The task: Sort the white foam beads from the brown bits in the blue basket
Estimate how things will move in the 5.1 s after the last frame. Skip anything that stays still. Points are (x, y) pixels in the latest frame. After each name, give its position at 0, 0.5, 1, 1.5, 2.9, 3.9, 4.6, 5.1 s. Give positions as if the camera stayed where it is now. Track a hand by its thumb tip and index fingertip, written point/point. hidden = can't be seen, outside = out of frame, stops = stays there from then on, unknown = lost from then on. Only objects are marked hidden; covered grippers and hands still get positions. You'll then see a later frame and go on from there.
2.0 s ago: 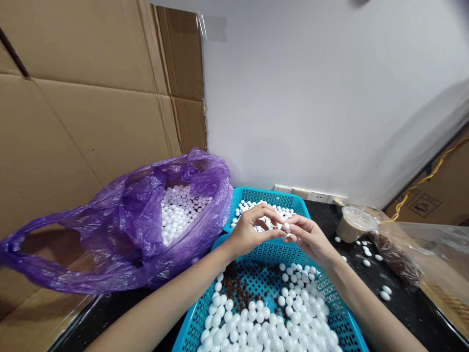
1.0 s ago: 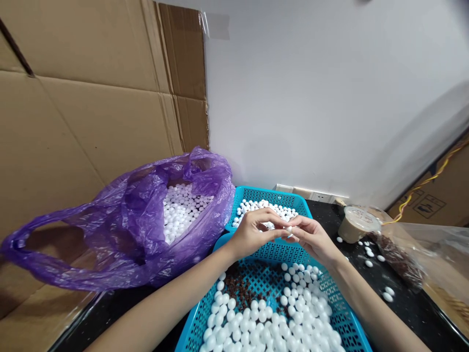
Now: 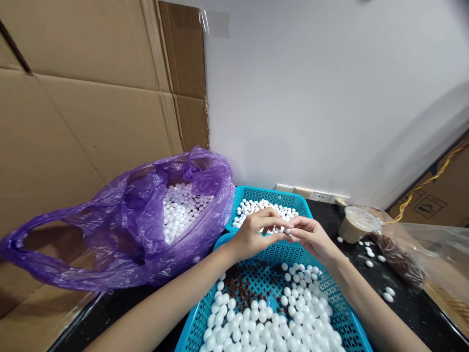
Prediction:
left hand: (287, 236)/(292, 229) (291, 242)/(295, 226) (289, 239)/(294, 230) (288, 238)/(293, 230) (287, 236)/(293, 230) (266, 274)/(276, 280) stops
right hand: (291, 232)/(289, 229) (291, 232)/(289, 227) (292, 234)/(290, 232) (291, 233)/(289, 232) (291, 232)/(288, 232) (276, 241)/(277, 244) stops

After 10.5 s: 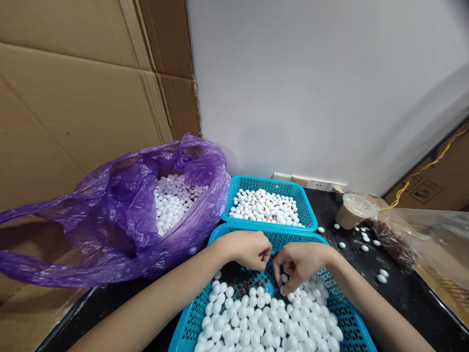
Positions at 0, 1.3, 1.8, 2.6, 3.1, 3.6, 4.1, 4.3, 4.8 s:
white foam bead: (284, 278) (291, 212) (290, 213) stops
left hand: (260, 263)/(262, 267) (283, 222)/(283, 223) (283, 221)/(284, 222) (281, 221)/(283, 221) (280, 220)/(282, 222) (279, 219)/(281, 221) (283, 220)/(283, 218) stops
right hand: (288, 297)/(280, 287) (292, 214)/(290, 212) stops

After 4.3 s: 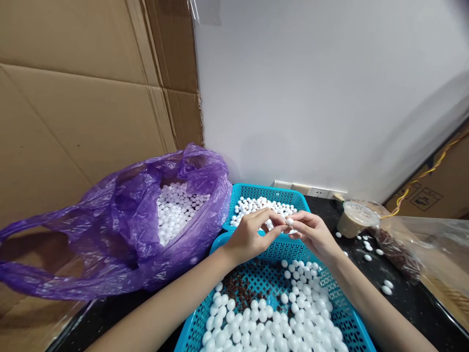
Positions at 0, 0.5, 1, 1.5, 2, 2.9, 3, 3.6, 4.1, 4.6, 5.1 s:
white foam bead: (284, 298) (284, 298) (284, 298) (284, 298) (284, 298) (285, 298) (285, 298) (286, 301) (297, 227) (292, 214) (288, 220)
left hand: (284, 228)/(284, 228) (285, 227)/(283, 228) (278, 222)/(271, 224) (285, 261)/(283, 264) (265, 275)/(275, 284) (269, 280)/(273, 273) (270, 282)/(271, 274) (268, 276)/(270, 278) (283, 241)/(289, 240) (285, 228)/(286, 229) (287, 233)/(274, 234)
right hand: (291, 224)/(289, 222) (291, 224)/(290, 221) (290, 218)/(288, 212) (285, 226)/(285, 227) (281, 231)/(283, 233) (287, 304)/(280, 297) (288, 306)/(281, 295) (293, 310)/(285, 297) (298, 229)/(297, 224) (294, 217)/(294, 213) (291, 223)/(288, 218)

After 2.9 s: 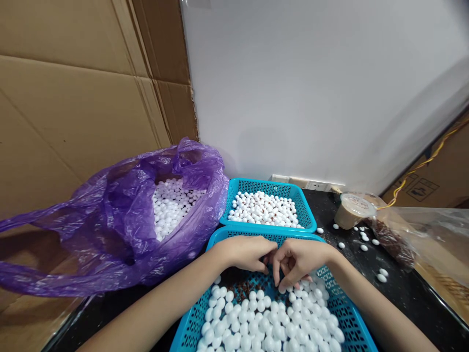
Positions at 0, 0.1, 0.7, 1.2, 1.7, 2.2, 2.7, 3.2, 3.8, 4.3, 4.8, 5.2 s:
white foam bead: (281, 289) (281, 289) (282, 293) (293, 220) (288, 207) (284, 214) (282, 217) (283, 219) (282, 221) (282, 221) (283, 221) hidden
left hand: (266, 273)/(270, 266) (267, 275)/(268, 267) (265, 269)/(267, 270) (279, 234)/(285, 233) (281, 222)/(282, 222) (283, 226)/(270, 228) (284, 226)/(268, 230) (284, 228)/(282, 216) (284, 228)/(290, 219) (283, 226)/(287, 221) (284, 226)/(288, 218) (286, 232)/(286, 220)
right hand: (283, 295)/(277, 288) (284, 297)/(278, 287) (289, 300)/(282, 288) (294, 222)/(293, 217) (290, 211)/(290, 206) (287, 217)/(284, 212) (285, 219)/(282, 215) (285, 222)/(284, 217) (286, 225)/(284, 220) (285, 225)/(284, 220) (285, 222)/(284, 213) (290, 207)/(289, 196)

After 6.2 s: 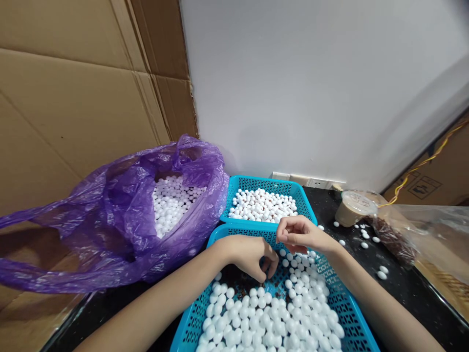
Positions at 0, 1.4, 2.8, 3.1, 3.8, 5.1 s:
white foam bead: (289, 284) (289, 284) hidden hidden hidden (289, 267)
left hand: (262, 278)/(271, 282) (264, 278)/(269, 281) (292, 272)/(286, 270) (283, 277)/(282, 275) (258, 282)/(263, 284) (267, 281)/(267, 279)

